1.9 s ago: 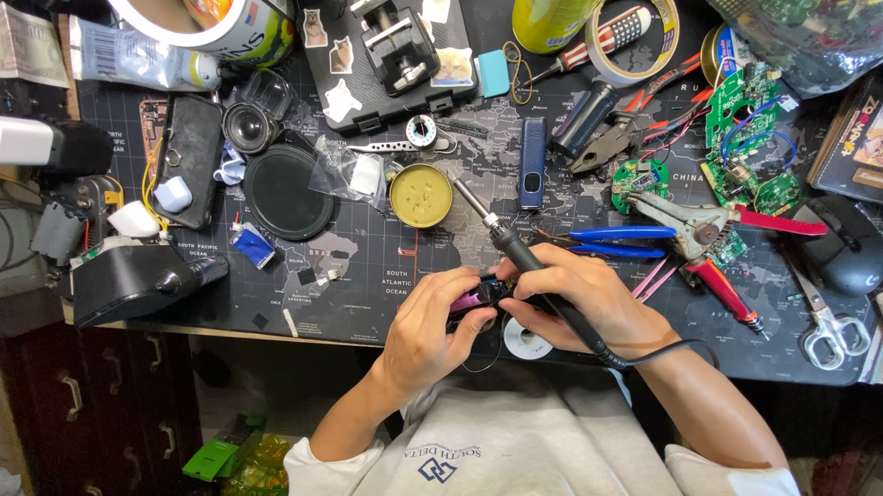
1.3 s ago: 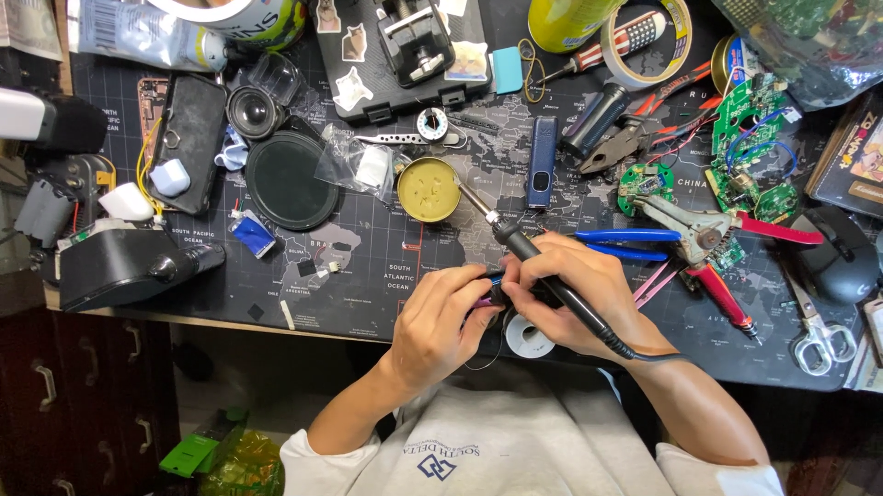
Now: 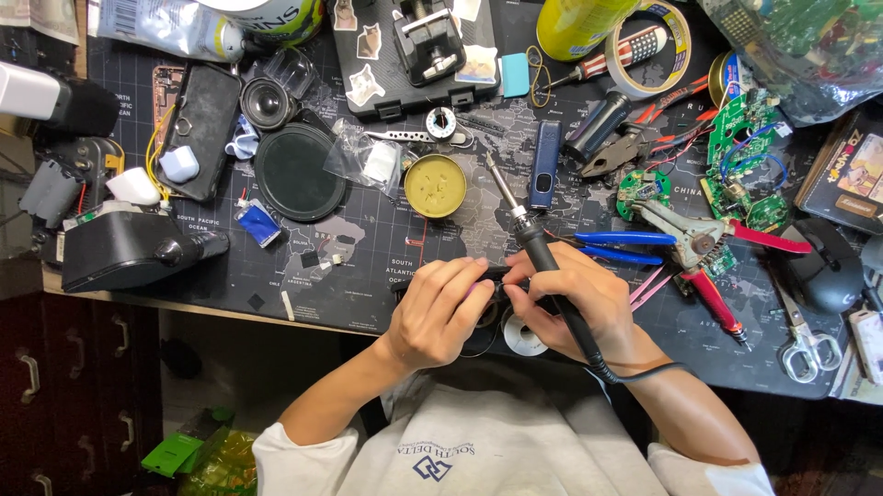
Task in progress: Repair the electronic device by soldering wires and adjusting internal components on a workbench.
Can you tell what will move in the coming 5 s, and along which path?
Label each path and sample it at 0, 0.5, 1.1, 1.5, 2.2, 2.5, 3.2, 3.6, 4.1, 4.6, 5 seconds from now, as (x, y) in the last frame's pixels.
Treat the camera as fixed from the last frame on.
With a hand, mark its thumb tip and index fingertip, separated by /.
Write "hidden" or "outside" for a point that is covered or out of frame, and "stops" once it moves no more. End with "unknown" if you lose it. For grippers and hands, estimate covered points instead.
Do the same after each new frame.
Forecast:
black soldering iron: (544, 262) (567, 248) (551, 277) (558, 283) (549, 296) (549, 285) (545, 271) (538, 267) (536, 255) (529, 254) (553, 248)
left hand: (486, 285)/(492, 282) (493, 297)/(505, 292) (486, 295)/(497, 286) (494, 293)/(501, 279) (482, 293)/(493, 282) (483, 292)/(486, 277) (485, 290)/(486, 274) (486, 290)/(482, 266) (489, 282)/(478, 258) stops
right hand: (505, 284)/(526, 301) (520, 281)/(554, 275) (522, 294)/(532, 325) (526, 294)/(542, 331) (511, 299)/(525, 337) (514, 292)/(531, 327) (509, 283)/(528, 305) (502, 283)/(518, 298) (501, 270)/(515, 278) (510, 268)/(510, 277) (515, 275)/(522, 277)

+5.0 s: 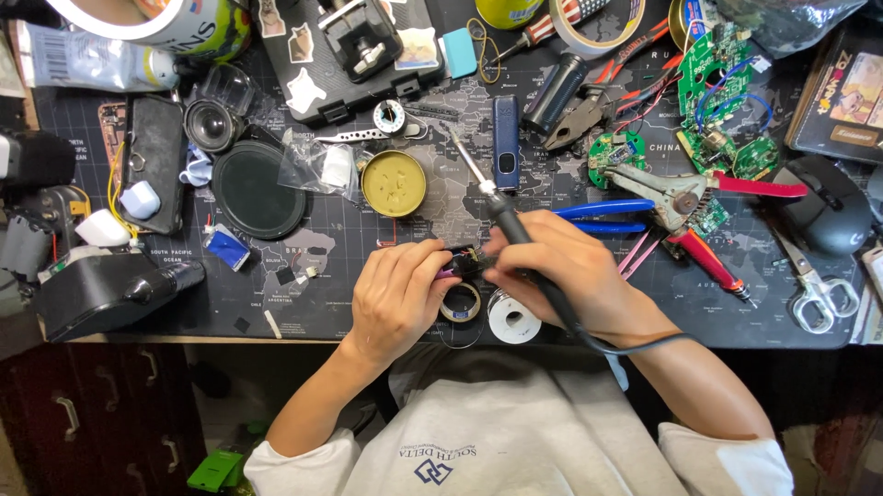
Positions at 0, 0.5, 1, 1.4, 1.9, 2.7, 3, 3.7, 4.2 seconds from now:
black soldering iron: (519, 237) (584, 287) (584, 322) (578, 335) (574, 336) (572, 338) (569, 340) (566, 337) (573, 328)
right hand: (484, 269)/(490, 272) (604, 318)/(570, 303) (572, 331)/(579, 321) (563, 338)/(565, 331) (559, 343)/(561, 334) (557, 343)/(562, 339) (552, 343)/(558, 340) (549, 340)/(552, 338) (560, 334)/(563, 330)

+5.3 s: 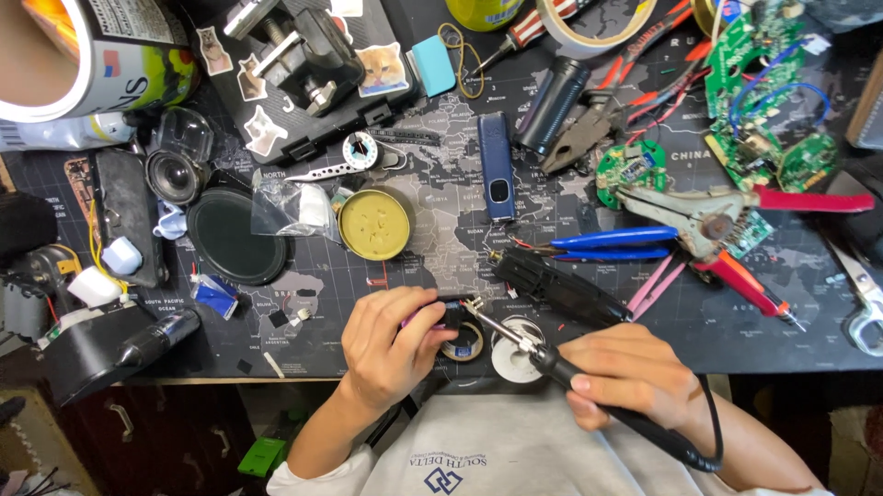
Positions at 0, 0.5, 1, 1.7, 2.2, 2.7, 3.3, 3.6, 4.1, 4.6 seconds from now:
black soldering iron: (579, 382) (577, 380) (510, 323) (490, 328) (484, 325) (485, 322) (595, 367) (595, 377) stops
right hand: (571, 388)/(580, 378) (567, 398)/(560, 367) (487, 334)/(480, 328) (464, 326)/(459, 344) (465, 342)/(461, 347) (491, 348)/(459, 349) (617, 389)/(606, 360) (618, 389)/(608, 373) (603, 386)/(596, 369) (604, 385)/(599, 365)

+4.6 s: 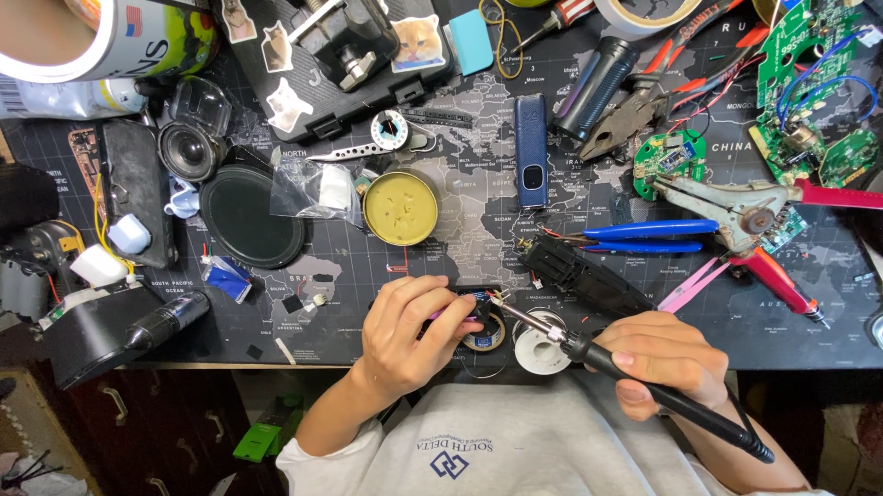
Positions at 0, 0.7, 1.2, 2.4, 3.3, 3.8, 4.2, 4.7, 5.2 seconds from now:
right hand: (629, 379)/(624, 359) (623, 382)/(621, 363) (615, 383)/(617, 368) (615, 379)/(617, 365) (619, 379)/(622, 365) (619, 379)/(625, 364) (608, 373)/(608, 366) (608, 378)/(612, 368) (616, 381)/(619, 367)

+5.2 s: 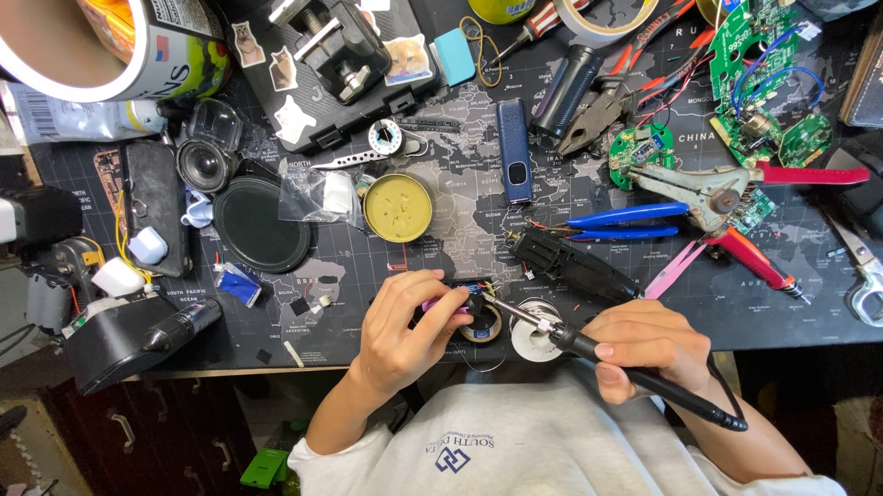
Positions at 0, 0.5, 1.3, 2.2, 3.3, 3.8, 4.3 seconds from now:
right hand: (601, 363)/(604, 350) (596, 363)/(600, 351) (601, 363)/(606, 350) (616, 365)/(616, 351) (622, 363)/(621, 348) stops

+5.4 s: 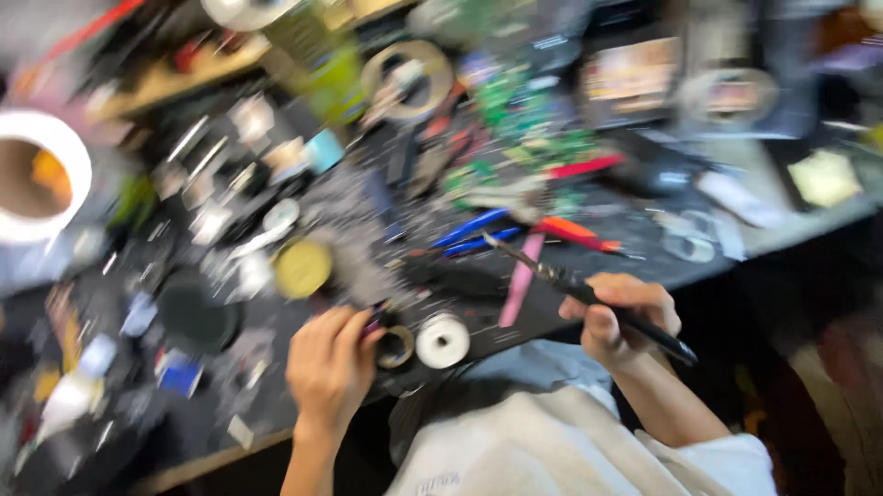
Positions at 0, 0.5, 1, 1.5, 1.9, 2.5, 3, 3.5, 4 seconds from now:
black soldering iron: (586, 295) outside outside outside hidden hidden hidden hidden hidden
small circuit board assembly with purple battery: (373, 321) (349, 298) (344, 294) (346, 316) (346, 317) (335, 319) (339, 315) (345, 317) (334, 319)
blue-handled flush cutters: (472, 234) (472, 234) (472, 234) (472, 234) (472, 234) (431, 243) (457, 235) (414, 314) (407, 325)
left hand: (375, 332)/(365, 314) (351, 301)/(340, 286) (356, 304)/(331, 288) (359, 324)/(334, 305) (359, 334)/(340, 307) (346, 330)/(331, 309) (349, 326)/(333, 303) (359, 329)/(333, 314) (342, 331)/(322, 318)
right hand: (603, 314)/(609, 296) outside outside outside (835, 180)/(822, 194) (454, 237)/(424, 221) (458, 258)/(466, 211) (410, 356)/(403, 306) (421, 334)/(403, 313)

